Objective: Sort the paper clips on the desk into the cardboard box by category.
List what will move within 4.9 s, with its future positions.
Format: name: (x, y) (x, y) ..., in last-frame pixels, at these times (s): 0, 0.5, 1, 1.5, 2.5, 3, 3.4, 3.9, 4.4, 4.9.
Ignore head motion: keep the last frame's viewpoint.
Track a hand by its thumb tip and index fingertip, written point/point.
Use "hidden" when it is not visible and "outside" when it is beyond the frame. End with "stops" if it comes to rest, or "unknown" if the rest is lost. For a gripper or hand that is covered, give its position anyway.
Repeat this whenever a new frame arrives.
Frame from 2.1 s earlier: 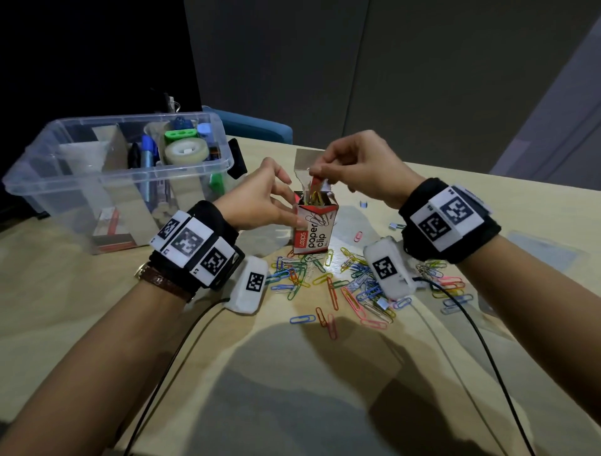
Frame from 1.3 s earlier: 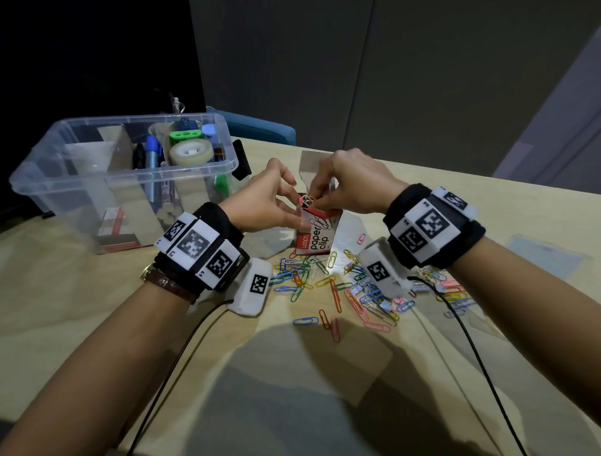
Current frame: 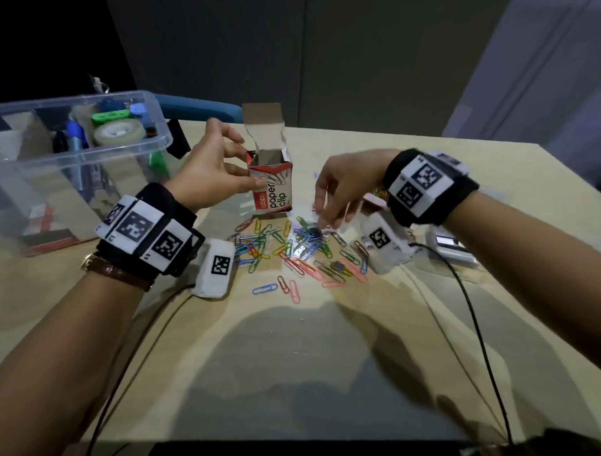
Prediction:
red and white cardboard paper clip box: (271, 183) (279, 188) (279, 193) (280, 195) (279, 198) (280, 199) (282, 200) (285, 201) (288, 203) (292, 207)
bunch of green and yellow paper clips: hidden hidden hidden hidden (336, 239) (342, 203) (317, 140) (277, 174) (279, 175) hidden
left hand: (265, 178)/(242, 139) (273, 185)/(253, 143) (275, 189)/(255, 146) (274, 190)/(256, 147) (273, 195)/(257, 155) (273, 195)/(259, 155) (275, 196)/(260, 156) (281, 200)/(262, 156) (284, 201)/(265, 160) (284, 206)/(265, 158)
right hand: (325, 227)/(327, 220) (401, 201)/(401, 201) (386, 227)/(382, 216) (344, 238)/(355, 231) (335, 249)/(337, 235) (337, 223)/(342, 210) (314, 161)/(319, 156) (278, 171)/(281, 163) (285, 171)/(289, 170) (280, 183)/(274, 184)

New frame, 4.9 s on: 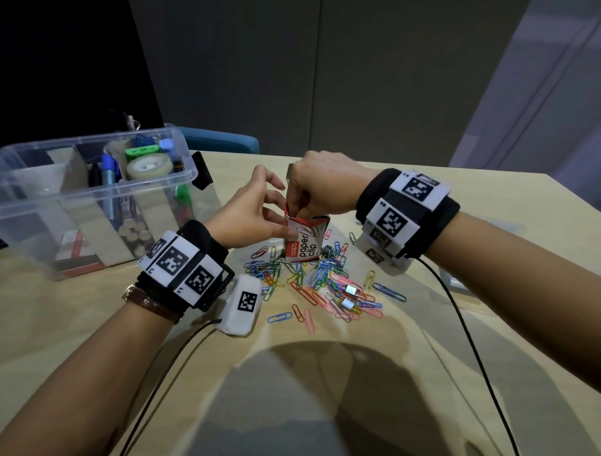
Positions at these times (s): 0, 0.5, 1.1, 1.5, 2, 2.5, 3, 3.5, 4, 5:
red and white cardboard paper clip box: (306, 235) (296, 227) (286, 219) (288, 220) (293, 224) (296, 224) (261, 195) (264, 200) (285, 221) (286, 222)
small bunch of mostly blue paper clips: hidden hidden (311, 260) (325, 220) (291, 197) hidden hidden hidden hidden hidden
bunch of mixed-colour paper clips: hidden hidden hidden hidden hidden hidden (292, 261) (286, 259) (291, 172) (276, 197)
left hand: (299, 234)/(281, 189) (287, 223)/(275, 185) (279, 210)/(263, 178) (281, 213)/(265, 181) (284, 219)/(269, 183) (286, 218)/(270, 184) (254, 188)/(230, 159) (255, 193)/(234, 162) (274, 215)/(259, 182) (278, 218)/(263, 182)
right hand: (295, 213)/(289, 213) (303, 184)/(295, 185) (304, 273)/(326, 258) (327, 229)/(322, 223) (289, 205)/(285, 199) (295, 197)/(294, 190) (303, 240)/(301, 222) (287, 271)/(281, 257) (294, 184)/(289, 177) (272, 189)/(282, 185)

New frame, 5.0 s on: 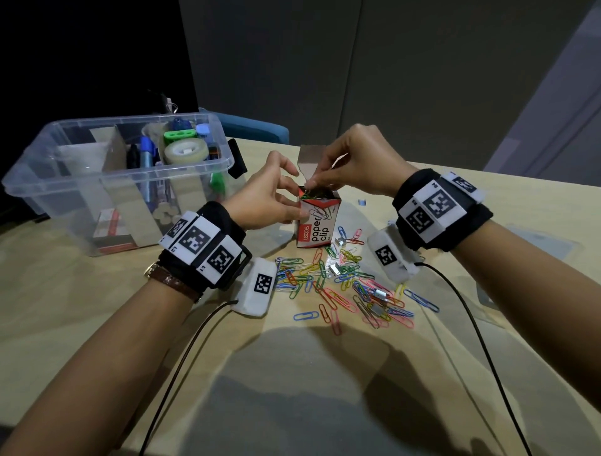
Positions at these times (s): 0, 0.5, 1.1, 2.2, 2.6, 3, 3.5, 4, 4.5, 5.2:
red and white cardboard paper clip box: (317, 218) (317, 219) (317, 218) (309, 216) (308, 215) (311, 216) (300, 202) (290, 191) (296, 206) (305, 213)
bunch of yellow and green paper clips: hidden hidden (347, 271) (348, 269) (345, 193) (306, 192) hidden hidden hidden hidden
bunch of blue and green paper clips: hidden hidden hidden hidden hidden hidden (284, 274) (280, 274) (306, 255) (299, 196)
left hand: (310, 214)/(297, 175) (308, 213)/(295, 177) (314, 213)/(300, 175) (305, 208)/(290, 172) (306, 209)/(289, 172) (306, 210)/(291, 172) (295, 194)/(275, 158) (286, 181)/(263, 149) (292, 196)/(273, 160) (301, 206)/(283, 169)
right hand: (307, 183)/(317, 180) (308, 194)/(306, 190) (327, 175)/(325, 172) (352, 272)/(349, 261) (345, 200)/(342, 188) (310, 199)/(305, 187) (306, 176)/(306, 172) (287, 295)/(270, 262) (309, 257)/(301, 248) (304, 190)/(299, 180)

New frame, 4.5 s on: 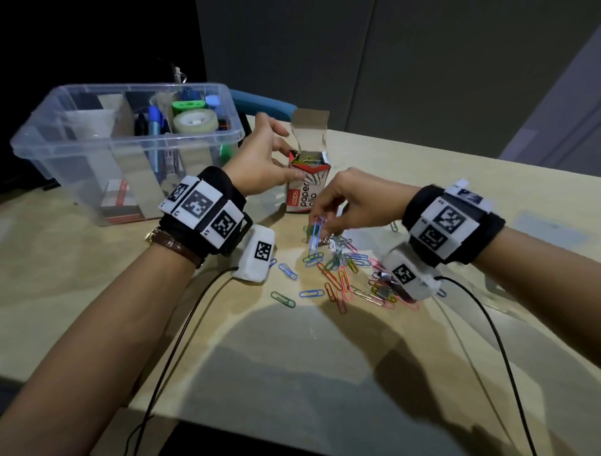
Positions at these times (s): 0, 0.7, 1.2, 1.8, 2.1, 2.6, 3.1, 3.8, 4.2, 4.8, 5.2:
bunch of blue and green paper clips: (316, 233) (311, 174) (317, 167) hidden hidden hidden hidden hidden hidden hidden hidden
small bunch of mixed-colour paper clips: hidden hidden hidden (326, 230) (319, 237) (307, 126) (303, 161) hidden hidden hidden hidden
bunch of blue paper clips: hidden hidden hidden hidden hidden hidden hidden (311, 255) (311, 253) (313, 155) (305, 165)
left hand: (304, 173)/(286, 136) (312, 184)/(295, 145) (316, 182)/(295, 144) (302, 166)/(283, 126) (301, 165)/(281, 127) (305, 172)/(287, 133) (307, 173)/(286, 135) (306, 172)/(285, 136) (305, 170)/(286, 134) (306, 173)/(287, 135) (309, 174)/(286, 134)
right hand: (318, 235)/(311, 226) (316, 167)/(312, 157) (325, 178)/(320, 164) (340, 242)/(315, 215) (323, 243)/(321, 232) (314, 132)/(316, 127) (311, 163)/(307, 157) (313, 240)/(303, 221) (313, 259)/(312, 249) (319, 146)/(318, 146) (309, 163)/(300, 159)

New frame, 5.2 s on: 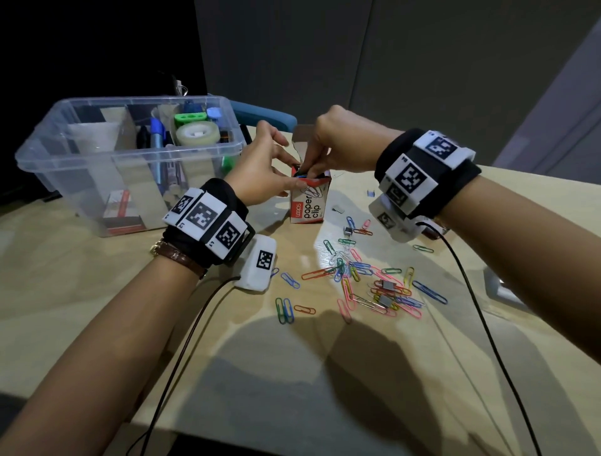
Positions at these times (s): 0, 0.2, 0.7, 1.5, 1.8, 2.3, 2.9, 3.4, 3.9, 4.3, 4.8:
red and white cardboard paper clip box: (309, 196) (308, 197) (309, 197) (314, 197) (320, 200) (320, 198) (323, 201) (325, 201) (327, 200) (339, 198) (339, 198)
bunch of mixed-colour paper clips: hidden (328, 272) (325, 262) (333, 272) (362, 201) (318, 149) (314, 174) hidden hidden hidden hidden
left hand: (309, 184)/(286, 145) (307, 182)/(287, 145) (308, 182)/(288, 146) (310, 183)/(293, 146) (314, 189)/(313, 155) (315, 190)/(315, 155) (316, 194)/(318, 163) (318, 191)/(331, 168) (330, 179)/(323, 157) (347, 309)/(353, 259) (352, 279)/(352, 268)
right hand: (308, 173)/(300, 169) (310, 177)/(311, 170) (322, 265)/(329, 258) (338, 257)/(338, 249) (348, 192)/(348, 188) (316, 148)/(320, 141) (319, 174)/(308, 173) (334, 179)/(323, 177) (377, 172)/(376, 180) (411, 320)/(384, 262) (396, 278)/(409, 274)

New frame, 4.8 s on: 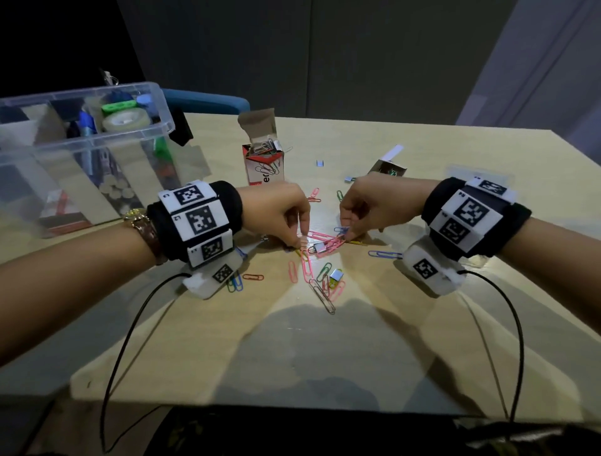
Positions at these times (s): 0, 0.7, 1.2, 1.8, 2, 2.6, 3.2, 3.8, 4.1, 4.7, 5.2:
tangle of pink, blue and yellow paper clips: (338, 238) (377, 177) (361, 139) (335, 137) (334, 138) (345, 134) (336, 143) (285, 136) (276, 142) (268, 156) hidden
bunch of mostly pink paper clips: (300, 246) (325, 239) (315, 233) (259, 135) (263, 133) (292, 141) (277, 145) (263, 148) hidden hidden hidden
left hand: (301, 244)/(301, 234) (325, 239)/(322, 234) (328, 231)/(327, 226) (261, 133)/(257, 130) (266, 131)/(263, 130) (292, 131)/(287, 129) (273, 146)/(271, 141) (247, 127)/(247, 122) (255, 160)/(256, 142) (253, 157)/(256, 143) (255, 149)/(256, 142)
right hand: (343, 237)/(352, 231) (385, 174)/(387, 172) (365, 138)/(368, 137) (336, 134)/(341, 133) (334, 137)/(339, 136) (347, 133)/(351, 132) (338, 143)/(341, 141) (285, 132)/(291, 129) (267, 132)/(268, 126) (264, 149)/(262, 146) (257, 150)/(259, 149)

